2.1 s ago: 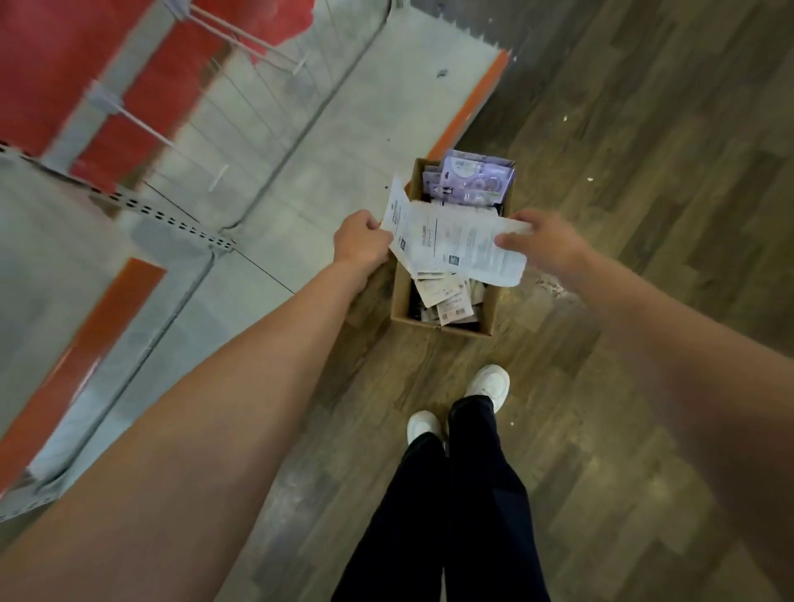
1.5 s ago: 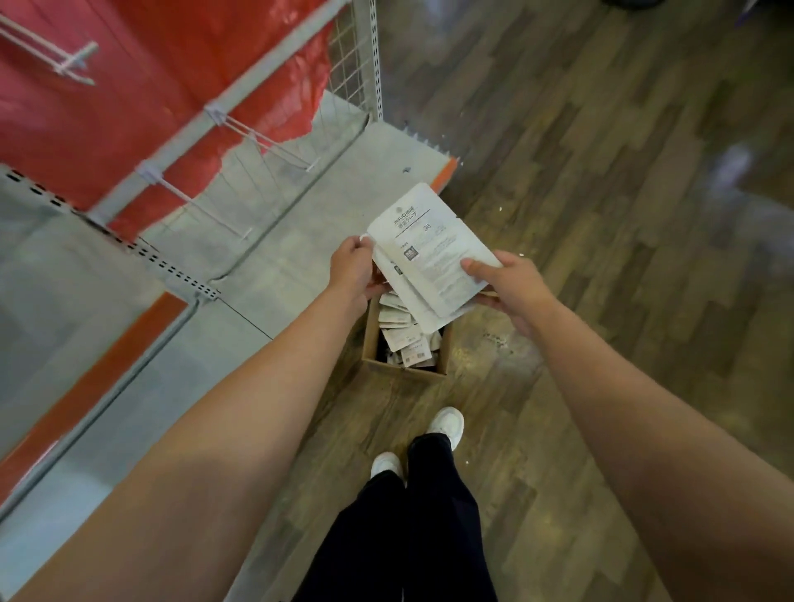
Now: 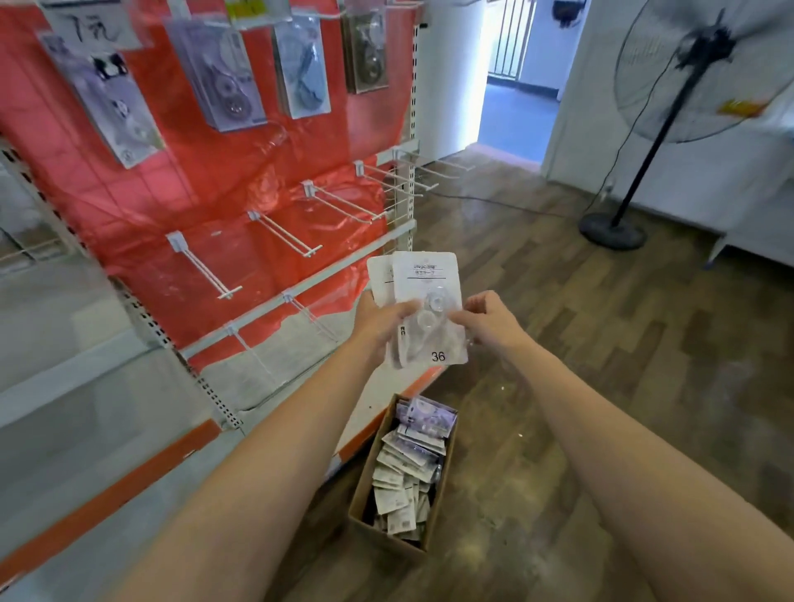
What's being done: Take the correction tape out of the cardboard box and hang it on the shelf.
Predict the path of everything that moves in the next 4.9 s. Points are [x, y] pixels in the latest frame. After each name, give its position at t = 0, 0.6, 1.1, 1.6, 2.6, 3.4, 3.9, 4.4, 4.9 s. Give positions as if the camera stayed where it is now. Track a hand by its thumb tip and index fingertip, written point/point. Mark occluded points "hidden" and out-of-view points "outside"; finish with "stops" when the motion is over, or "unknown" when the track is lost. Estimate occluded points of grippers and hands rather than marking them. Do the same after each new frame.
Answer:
white correction tape pack: [429, 308] [531, 239] [551, 174] [519, 103] [516, 18] [521, 34] [519, 17] [521, 26] [512, 30]
white correction tape pack: [382, 285] [425, 244] [457, 187] [460, 121] [455, 66] [448, 76] [456, 60] [461, 63] [470, 62]
left hand: [419, 303]/[405, 285] [411, 232]/[411, 228] [439, 170]/[442, 167] [456, 112]/[458, 110] [446, 69]/[451, 58] [445, 75]/[440, 69] [448, 61]/[450, 51] [453, 64]/[458, 52] [459, 63]/[470, 49]
right hand: [445, 315]/[458, 310] [508, 248]/[511, 239] [529, 184]/[529, 181] [507, 118]/[507, 122] [492, 35]/[495, 41] [486, 50]/[491, 45] [492, 24]/[489, 31] [491, 39]/[491, 40] [489, 31]/[482, 45]

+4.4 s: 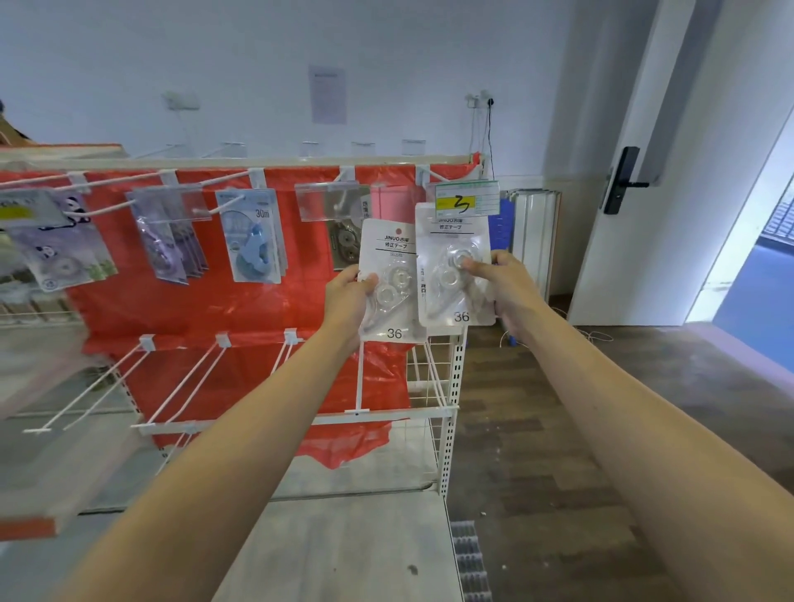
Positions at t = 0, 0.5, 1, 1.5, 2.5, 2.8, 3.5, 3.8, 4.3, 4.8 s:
white correction tape pack: [454, 264] [455, 262] [448, 260] [450, 249] [433, 237] [426, 226] stops
white correction tape pack: [391, 282] [395, 286] [375, 288] [406, 281] [387, 277] [405, 283] [444, 258] [445, 256] [437, 250] [426, 232]
left hand: [376, 280]/[384, 268] [378, 283]/[389, 271] [352, 288]/[362, 282] [384, 281]/[391, 276] [371, 274]/[379, 269] [385, 279]/[392, 275] [413, 273]/[413, 284] [411, 281]/[419, 285] [386, 302]/[396, 304] [388, 318]/[394, 315]
right hand: [457, 260]/[464, 261] [458, 250]/[473, 260] [453, 248]/[471, 259] [446, 250]/[458, 264] [443, 265]/[448, 268] [457, 290]/[447, 301] [444, 257]/[458, 255] [449, 251]/[460, 253] [440, 241]/[455, 254] [432, 228]/[455, 228]

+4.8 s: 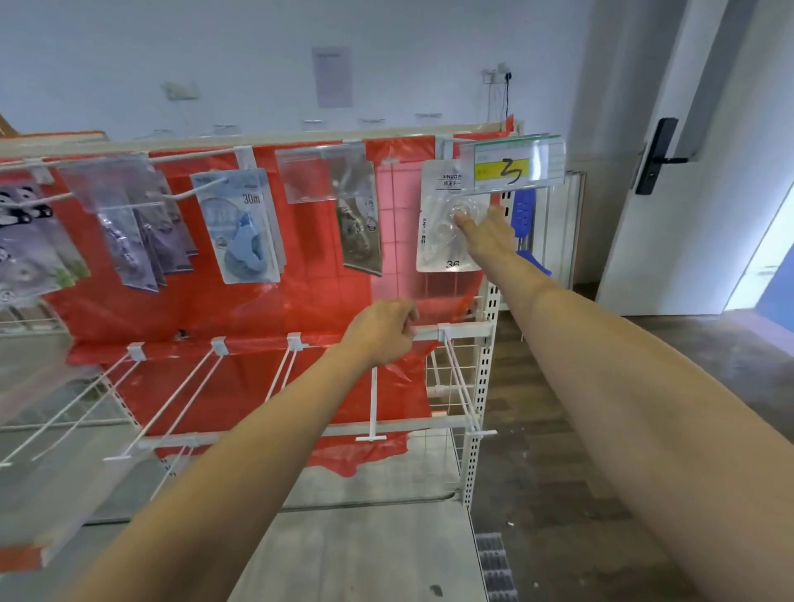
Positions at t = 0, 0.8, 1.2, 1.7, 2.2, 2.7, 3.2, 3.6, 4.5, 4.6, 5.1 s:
left hand: [406, 325]/[414, 321] [366, 382]/[370, 365] [268, 471]/[276, 448] outside outside outside outside outside outside outside outside
right hand: [459, 210]/[486, 210] [435, 349]/[440, 332] [338, 421]/[353, 397] outside outside outside outside outside outside outside outside

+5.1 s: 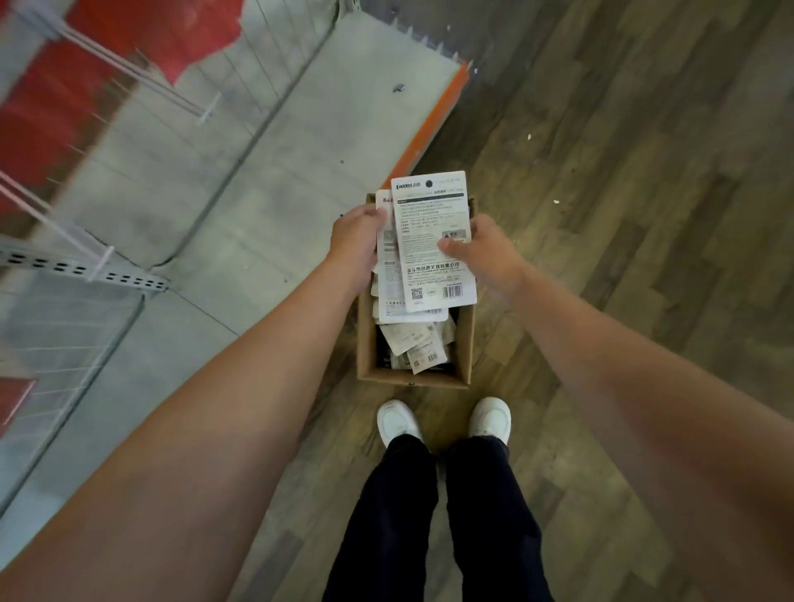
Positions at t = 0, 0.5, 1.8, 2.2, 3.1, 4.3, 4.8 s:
panda correction tape pack: [434, 241] [528, 217] hidden hidden hidden hidden hidden
purple correction tape pack: [391, 261] [393, 221] hidden hidden hidden hidden hidden
left hand: [386, 217]/[396, 214] [366, 223]/[369, 201] unknown
right hand: [444, 240]/[447, 234] [545, 218]/[550, 201] unknown

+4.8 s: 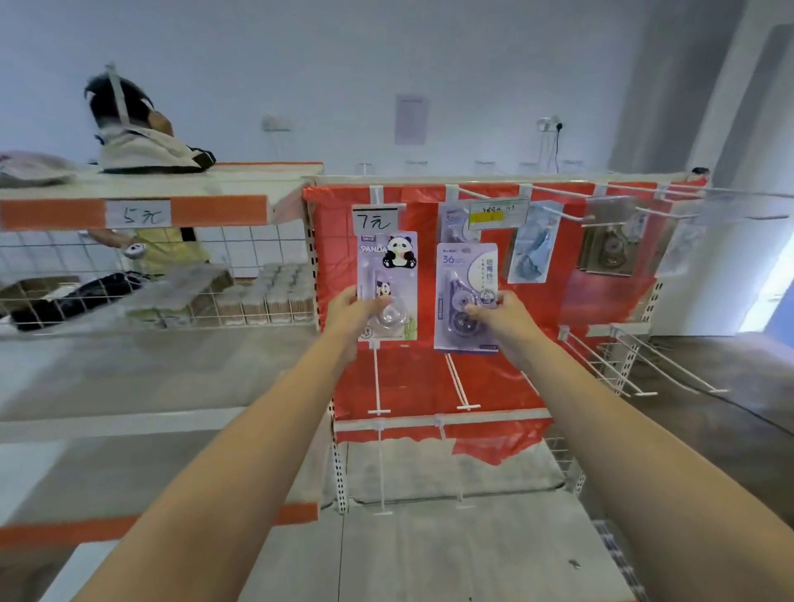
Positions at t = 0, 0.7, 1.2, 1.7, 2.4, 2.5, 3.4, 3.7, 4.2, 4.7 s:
panda correction tape pack: [387, 285] [391, 273] [397, 275] [396, 271] [389, 269] [391, 264] [396, 262] [389, 258] [386, 248] [382, 246]
purple correction tape pack: [466, 297] [493, 260] [498, 261] [491, 265] [486, 265] [483, 265] [480, 259] [467, 253] [460, 244] [456, 242]
left hand: [391, 302]/[383, 296] [386, 295]/[383, 287] [391, 292]/[386, 288] [390, 297]/[379, 288] [381, 291]/[380, 282] [385, 282]/[385, 272] [389, 283]/[377, 299] [382, 278]/[370, 290] [382, 260]/[373, 275] [382, 263]/[373, 276]
right hand: [461, 308]/[475, 297] [488, 273]/[495, 261] [495, 273]/[499, 260] [485, 273]/[488, 266] [480, 274]/[486, 266] [479, 274]/[484, 267] [475, 281]/[477, 287] [465, 273]/[468, 282] [459, 256]/[468, 266] [457, 256]/[464, 269]

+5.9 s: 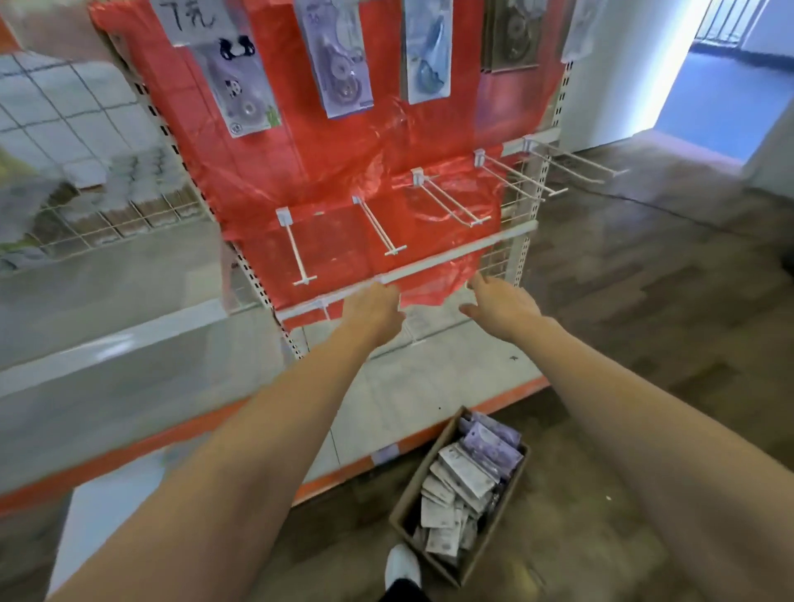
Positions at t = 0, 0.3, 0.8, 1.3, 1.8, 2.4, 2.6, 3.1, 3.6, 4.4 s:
purple correction tape pack: [466, 470] [466, 470] [466, 470] [466, 470] [475, 463] [460, 464] [448, 466] [427, 466] [434, 444] [468, 353]
purple correction tape pack: hidden hidden hidden hidden hidden hidden hidden [420, 504] [426, 433] [428, 342]
left hand: [400, 305]/[387, 293] [449, 395]/[438, 380] [435, 483]/[429, 472] [455, 485]/[448, 477] [471, 484]/[463, 482] [450, 490]/[448, 487] [442, 490]/[442, 486] [432, 482]/[433, 477] [426, 450]/[431, 443] [418, 355]/[423, 344]
right hand: [459, 299]/[471, 276] [493, 393]/[503, 378] [477, 492]/[488, 482] [481, 499]/[490, 493] [489, 491]/[495, 482] [470, 480]/[477, 485] [452, 480]/[454, 483] [438, 482]/[442, 473] [451, 453]/[456, 445] [479, 364]/[481, 357]

